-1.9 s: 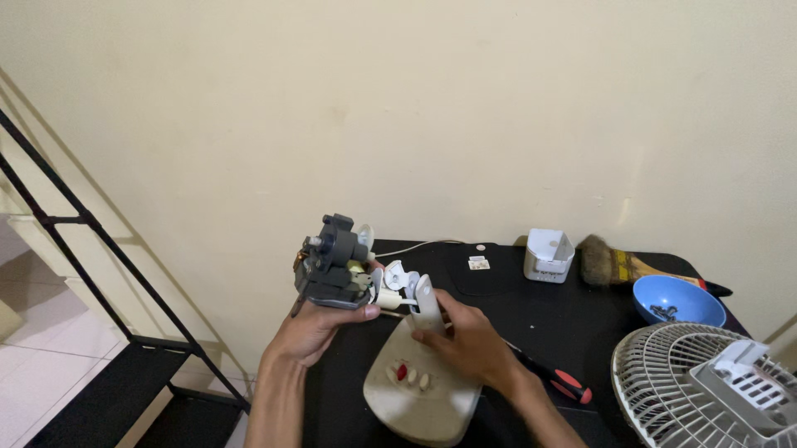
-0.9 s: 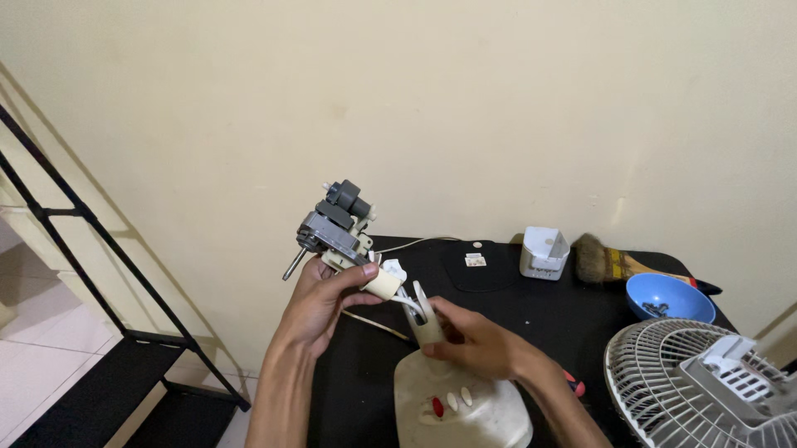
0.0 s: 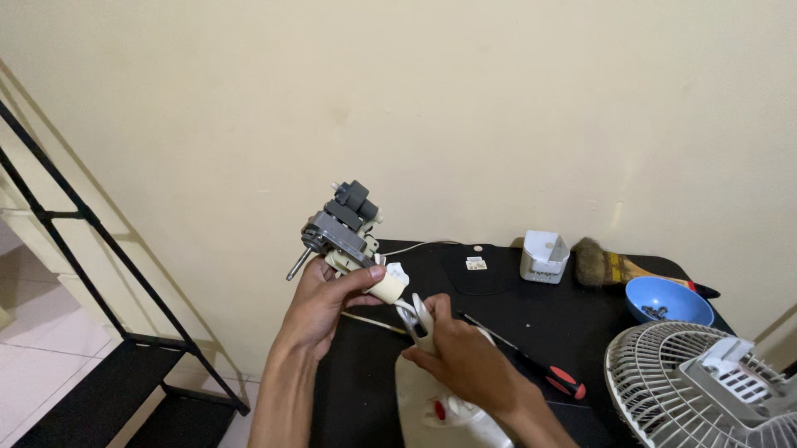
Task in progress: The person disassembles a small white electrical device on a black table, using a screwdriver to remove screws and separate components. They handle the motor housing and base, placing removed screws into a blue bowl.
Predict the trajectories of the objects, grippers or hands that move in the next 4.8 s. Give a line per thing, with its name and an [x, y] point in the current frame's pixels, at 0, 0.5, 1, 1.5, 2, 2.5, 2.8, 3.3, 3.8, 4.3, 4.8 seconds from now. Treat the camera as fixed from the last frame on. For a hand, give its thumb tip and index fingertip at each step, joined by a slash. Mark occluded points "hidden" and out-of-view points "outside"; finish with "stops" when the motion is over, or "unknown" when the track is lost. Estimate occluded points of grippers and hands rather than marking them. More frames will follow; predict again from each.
white fan base with neck and buttons: [433, 401] [506, 343] [500, 307] [434, 287] [428, 284] [418, 291] [415, 301] stops
grey fan motor assembly: [341, 231] [341, 237] [325, 304] [340, 353] [332, 351] [340, 354] [354, 359] [366, 364] [386, 365] [398, 356] [413, 356]
left hand: [378, 267]/[373, 257] [375, 274]/[373, 271] [364, 339]/[365, 320] [375, 391]/[366, 353] [369, 383]/[360, 352] [378, 384]/[360, 360] [381, 391]/[355, 351] [394, 387]/[368, 356] [413, 407]/[371, 348] [414, 408]/[375, 346] [420, 412]/[386, 350]
right hand: [405, 352]/[430, 314] [425, 355]/[413, 313] [446, 356]/[411, 328] [420, 361]/[397, 352] [426, 367]/[393, 345] [420, 363]/[388, 338] [402, 354]/[385, 319] [373, 374]/[376, 322] [397, 336]/[380, 327] [414, 313]/[391, 342] [433, 310]/[410, 328]

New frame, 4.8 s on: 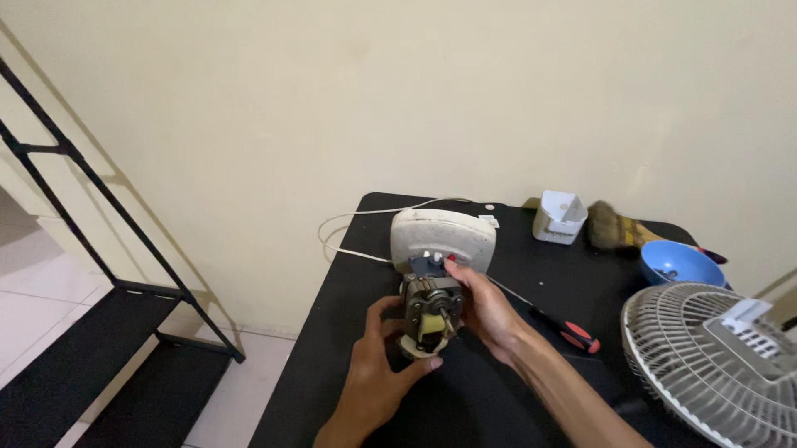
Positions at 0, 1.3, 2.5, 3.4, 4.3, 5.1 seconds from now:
grey fan motor assembly: [431, 306] [460, 323] [465, 350] [474, 363] [481, 359] [479, 352]
red and black screwdriver: [549, 320] [549, 320] [549, 320] [523, 302] [568, 306] [557, 391]
left hand: [440, 359]/[402, 300] [458, 379]/[425, 319] [455, 398]/[448, 341] [450, 408]/[460, 352] [458, 407]/[455, 345] [460, 400]/[451, 334]
right hand: [454, 261]/[425, 280] [478, 282]/[447, 306] [478, 305]/[457, 334] [505, 300]/[511, 297] [562, 295]/[556, 304] [561, 400]/[550, 389]

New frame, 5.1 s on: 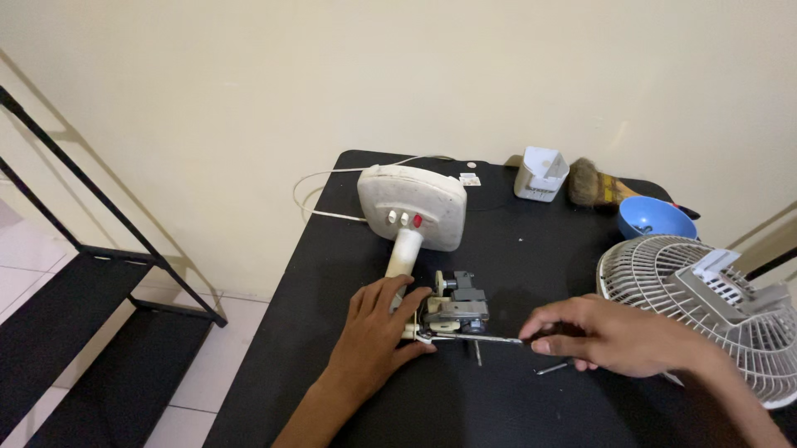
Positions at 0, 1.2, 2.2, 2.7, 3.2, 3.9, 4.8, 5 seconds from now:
grey fan motor assembly: [455, 307] [455, 305] [454, 306] [454, 305] [451, 304] [438, 304] stops
red and black screwdriver: [529, 342] [527, 341] [532, 348] [529, 343] [528, 338] [512, 331] [511, 326] [516, 321]
left hand: [435, 354]/[426, 291] [432, 350]/[430, 293] [435, 350]/[423, 295] [435, 349]/[422, 289] [426, 354]/[417, 282] [420, 346]/[406, 292] [423, 345]/[400, 293] [423, 348]/[397, 294]
right hand: [534, 350]/[524, 342] [530, 359]/[515, 341] [528, 375]/[521, 348] [530, 366]/[520, 338] [527, 355]/[512, 330] [509, 344]/[511, 327] [502, 332]/[515, 320] [508, 337]/[521, 321]

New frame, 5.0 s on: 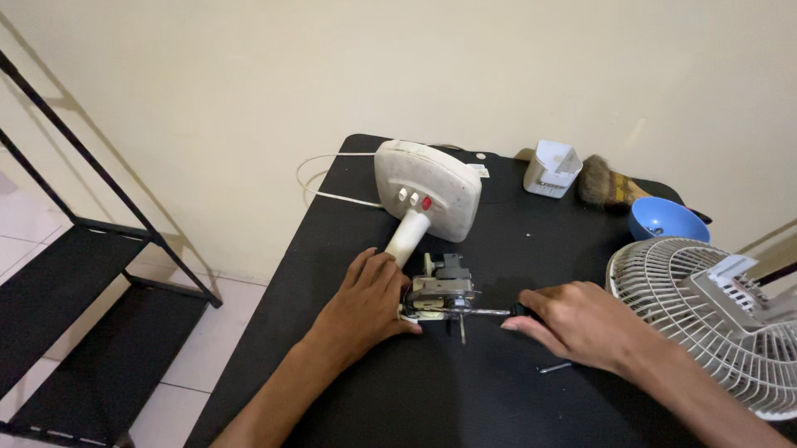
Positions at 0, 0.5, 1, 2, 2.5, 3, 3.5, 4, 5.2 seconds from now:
left hand: [422, 335]/[399, 280] [422, 333]/[398, 283] [418, 333]/[398, 281] [403, 322]/[394, 276] [401, 318]/[394, 273] [400, 316]/[395, 274] stops
right hand: [508, 329]/[522, 314] [512, 333]/[526, 304] [510, 332]/[511, 305] [513, 327]/[520, 307] [510, 324]/[514, 320] [507, 316]/[523, 332] [509, 330]/[522, 302] [513, 305]/[525, 335] [502, 333]/[514, 335]

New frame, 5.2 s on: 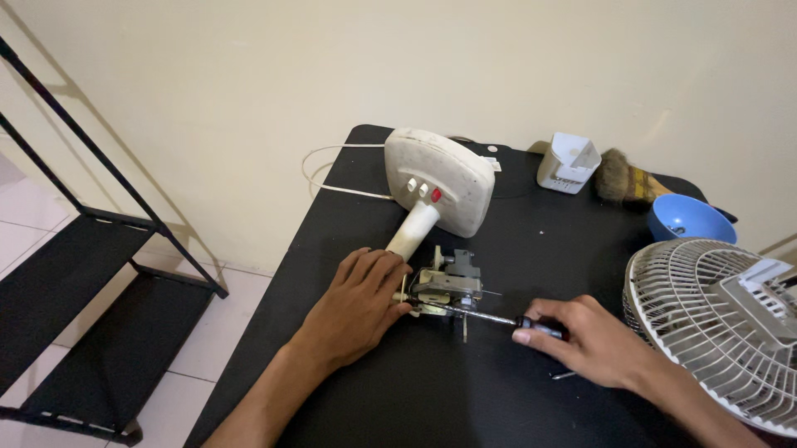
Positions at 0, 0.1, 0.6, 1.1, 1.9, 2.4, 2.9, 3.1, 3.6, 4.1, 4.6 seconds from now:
right hand: [516, 335]/[527, 337] [522, 319]/[534, 347] [525, 339]/[542, 315] [526, 343]/[528, 323] [532, 341]/[535, 311] [521, 333]/[515, 322] [522, 322]/[541, 355] [525, 331]/[546, 347] [521, 348]/[528, 314] [520, 314]/[536, 360] [526, 342]/[538, 328]

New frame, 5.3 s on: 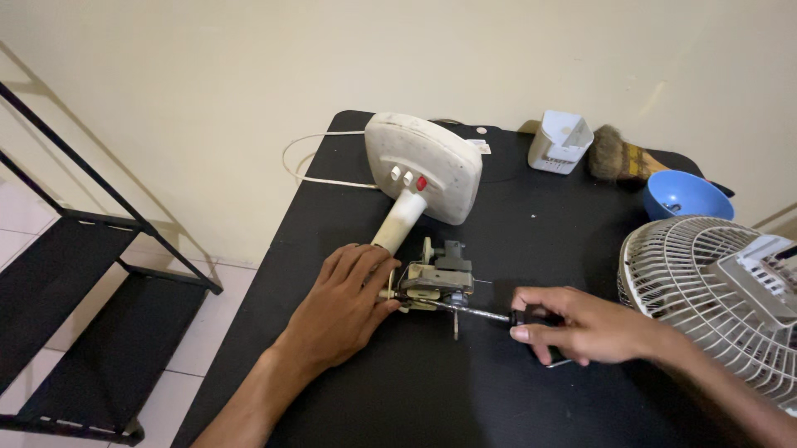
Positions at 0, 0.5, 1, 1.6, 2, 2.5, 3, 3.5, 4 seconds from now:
right hand: [519, 330]/[527, 335] [516, 298]/[556, 338] [515, 333]/[537, 306] [522, 300]/[540, 342] [518, 296]/[544, 347] [517, 306]/[532, 322] [517, 330]/[539, 307] [536, 320]/[532, 308] [505, 341]/[519, 315]

